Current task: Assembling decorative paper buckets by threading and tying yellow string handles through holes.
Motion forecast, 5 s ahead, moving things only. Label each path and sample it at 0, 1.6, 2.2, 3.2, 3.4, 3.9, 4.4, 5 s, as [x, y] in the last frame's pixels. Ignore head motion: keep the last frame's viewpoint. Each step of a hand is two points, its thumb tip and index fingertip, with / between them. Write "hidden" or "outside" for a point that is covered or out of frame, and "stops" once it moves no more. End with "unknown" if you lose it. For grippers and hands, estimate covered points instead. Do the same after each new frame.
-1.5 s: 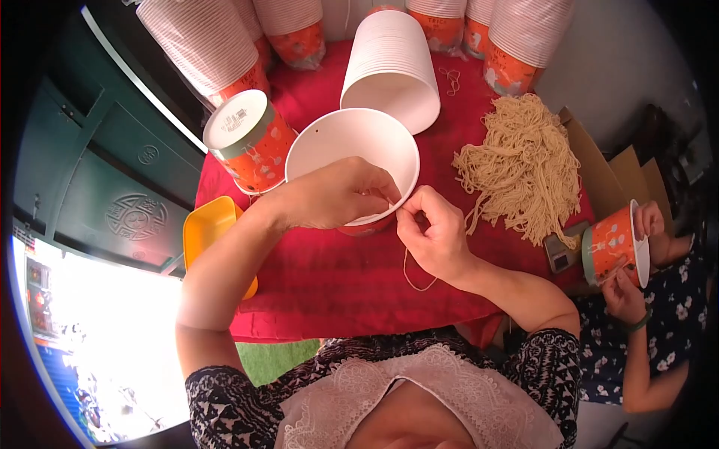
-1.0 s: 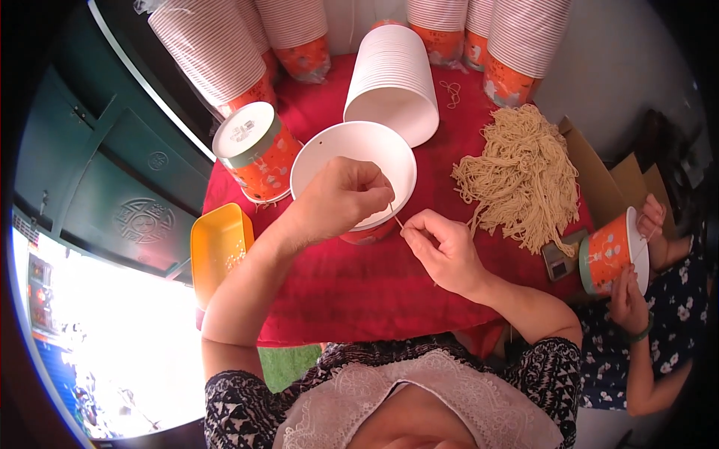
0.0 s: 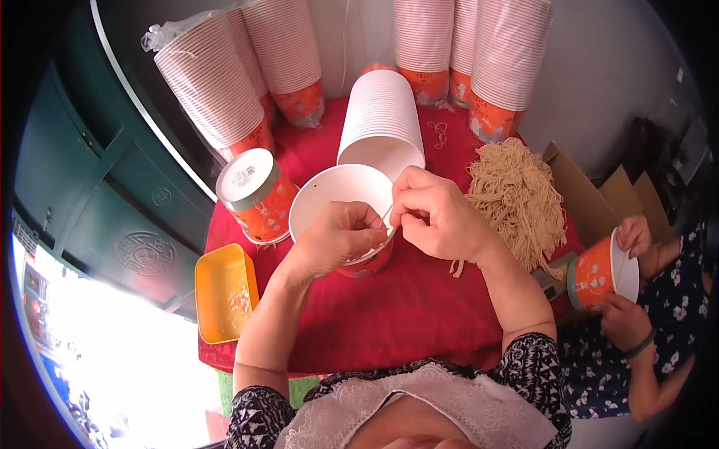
orange paper bucket with skeleton print: [343, 211] [338, 202] [335, 198] stops
yellow string handle: [388, 213] [381, 207] [377, 214] [364, 214] [368, 225] stops
left hand: [383, 235]/[378, 238] [374, 224]/[372, 217] [370, 226]/[365, 217] [346, 216]/[344, 213] [349, 229]/[348, 226] [355, 226]/[354, 224] [355, 221]/[357, 216] [360, 231]/[360, 229]
right hand: [408, 219]/[399, 219] [386, 212]/[377, 208] [381, 221]/[375, 216] [381, 218]/[382, 213] [377, 215]/[378, 214] [371, 219]/[372, 220] [369, 225]/[368, 227] [373, 218]/[373, 224]

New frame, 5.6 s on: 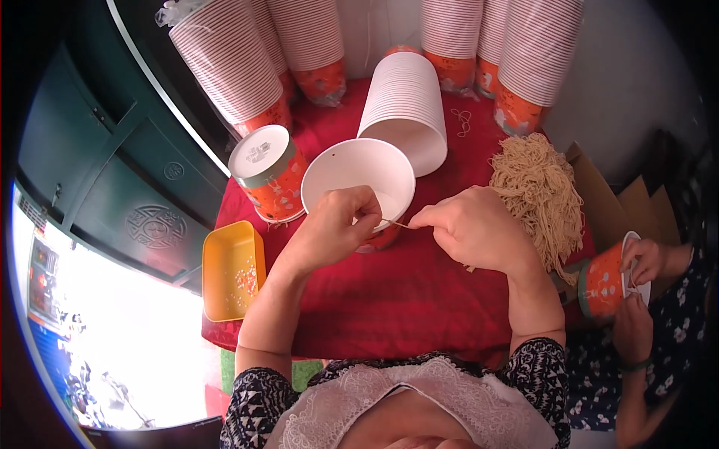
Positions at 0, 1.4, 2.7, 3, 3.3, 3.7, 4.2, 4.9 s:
orange paper bucket with skeleton print: [357, 185] [406, 235] [326, 204] [326, 202] [330, 196] [333, 194] [337, 194] [336, 202]
yellow string handle: [395, 223] [453, 199] [414, 238] [407, 218] [388, 222] [381, 222] [378, 215] [380, 204]
left hand: [373, 219]/[373, 219] [335, 261]/[349, 258] [413, 260]/[402, 221] [399, 237]/[397, 230] [380, 231]/[378, 230] [372, 225]/[371, 223] [371, 222]/[370, 220] [357, 219]/[357, 220]
right hand: [442, 224]/[419, 222] [431, 181]/[436, 196] [464, 159]/[434, 169] [468, 159]/[433, 165] [418, 180]/[413, 148] [384, 232]/[382, 210] [382, 221]/[376, 210] [407, 237]/[423, 234]

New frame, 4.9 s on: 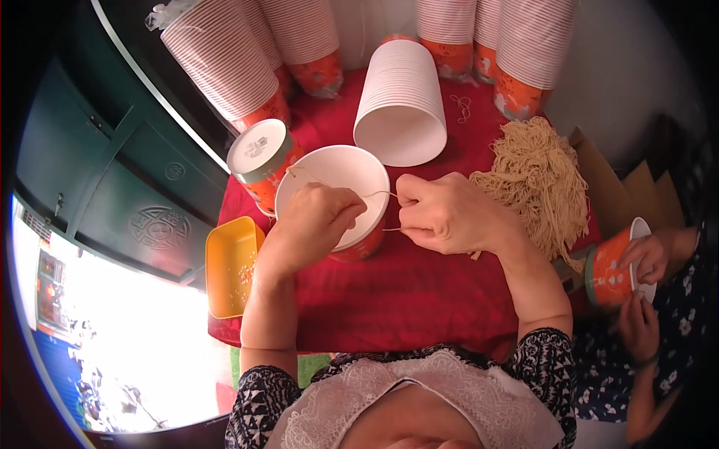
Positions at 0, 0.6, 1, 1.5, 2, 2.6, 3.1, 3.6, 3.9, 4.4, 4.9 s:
yellow string handle: [380, 194] [378, 195] [378, 192] [377, 188] [374, 185] [384, 190] [391, 195] [388, 205] [381, 217] [387, 201] [391, 202]
left hand: [357, 210]/[358, 211] [356, 214]/[360, 213] [360, 220]/[371, 212] [366, 221]/[368, 222] [370, 213]/[365, 215] [379, 212]/[380, 216] [386, 216]/[382, 219] [385, 213]/[379, 215] [379, 215]/[376, 210] [381, 216]/[377, 209] [386, 211]/[379, 204]
right hand: [409, 226]/[425, 223] [408, 225]/[417, 224] [401, 224]/[414, 223] [395, 227]/[403, 223] [396, 224]/[393, 218] [404, 204]/[405, 199] [398, 192]/[402, 184] [397, 206]/[398, 202] [391, 217]/[392, 216] [399, 199]/[395, 195] [398, 205]/[396, 200]

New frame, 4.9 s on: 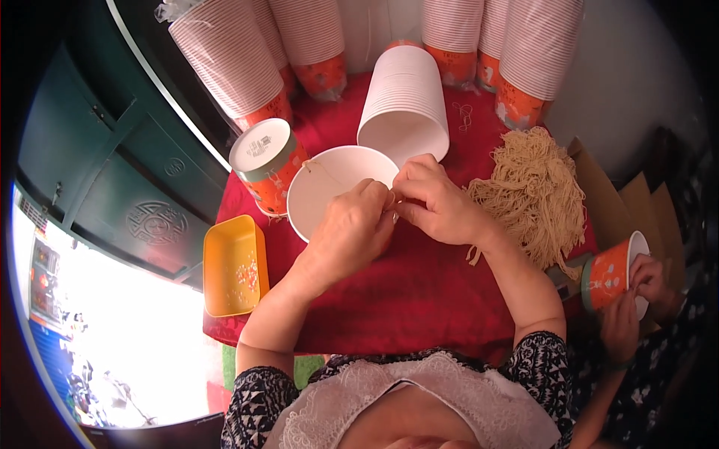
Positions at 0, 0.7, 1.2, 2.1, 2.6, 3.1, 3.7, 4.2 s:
yellow string handle: [394, 204] [385, 216] [381, 215] [362, 185] stops
left hand: [390, 212]/[383, 206] [376, 211]/[372, 212] [364, 205]/[363, 206] [360, 220]/[359, 217] [363, 216]/[360, 213] [365, 208]/[362, 204] [371, 222]/[366, 218] [364, 222]/[357, 214]
right hand: [401, 207]/[400, 202] [400, 216]/[402, 212] [399, 225]/[400, 221] [382, 201]/[382, 200] [379, 211]/[381, 205] [383, 213]/[384, 210] [383, 209]/[385, 208] [383, 207]/[388, 207]

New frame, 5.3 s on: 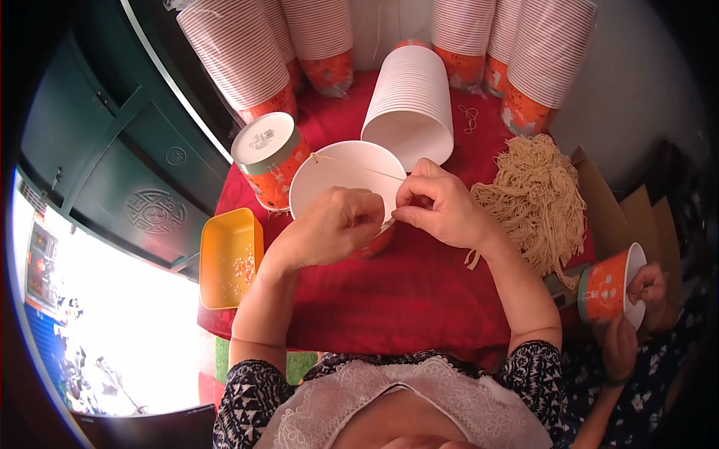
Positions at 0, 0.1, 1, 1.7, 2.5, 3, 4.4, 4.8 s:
orange paper bucket with skeleton print: [348, 187] [348, 187] [369, 195] [338, 137] [248, 126] [274, 145] [278, 158] [278, 158]
left hand: [373, 228]/[367, 229] [371, 230]/[364, 230] [344, 180]/[342, 171] [246, 189]/[245, 185] [211, 133]/[205, 131] [248, 140]/[240, 138] [302, 146]/[293, 142] [369, 140]/[356, 136]
right hand: [399, 216]/[403, 206] [400, 215]/[405, 207] [399, 211]/[406, 208] [383, 215]/[380, 216] [421, 232]/[412, 224] [424, 235]/[416, 232] [444, 195]/[441, 189] [443, 141]/[456, 131]

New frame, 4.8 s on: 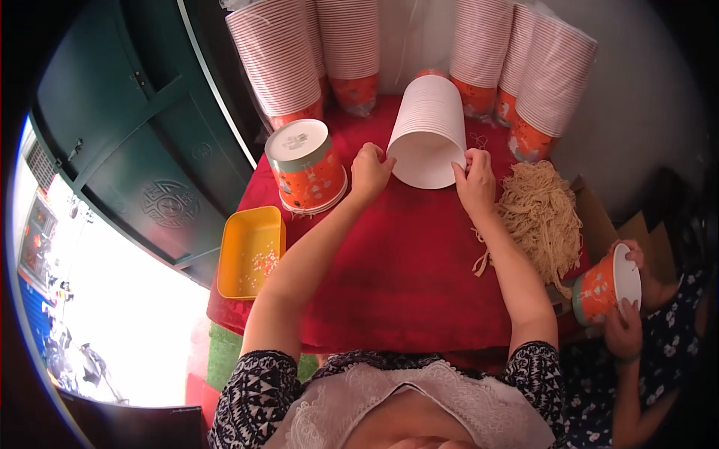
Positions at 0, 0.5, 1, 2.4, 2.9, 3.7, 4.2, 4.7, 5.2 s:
orange trick-or-treat paper bucket: [426, 158] [421, 161] [410, 191] [407, 213] [426, 214] [431, 214] [391, 197] [393, 193] [390, 205]
loose yellow string: [479, 140] [479, 140] [479, 140] [479, 140] [479, 140] [478, 142] [477, 145] [459, 212] [439, 244]
left hand: [390, 159]/[378, 155] [383, 159]/[380, 160] [366, 204]/[364, 179] [362, 221]/[347, 188] [374, 228]/[364, 205] [389, 239]/[387, 227] [347, 212]/[350, 208] [347, 201]/[344, 189] [410, 261]/[411, 271]
right hand: [456, 165]/[468, 156] [461, 164]/[464, 158] [441, 206]/[442, 197] [457, 203]/[449, 198] [500, 187]/[495, 179] [482, 151]/[485, 151] [481, 134]/[478, 139] [468, 185]/[468, 190] [454, 230]/[453, 228]

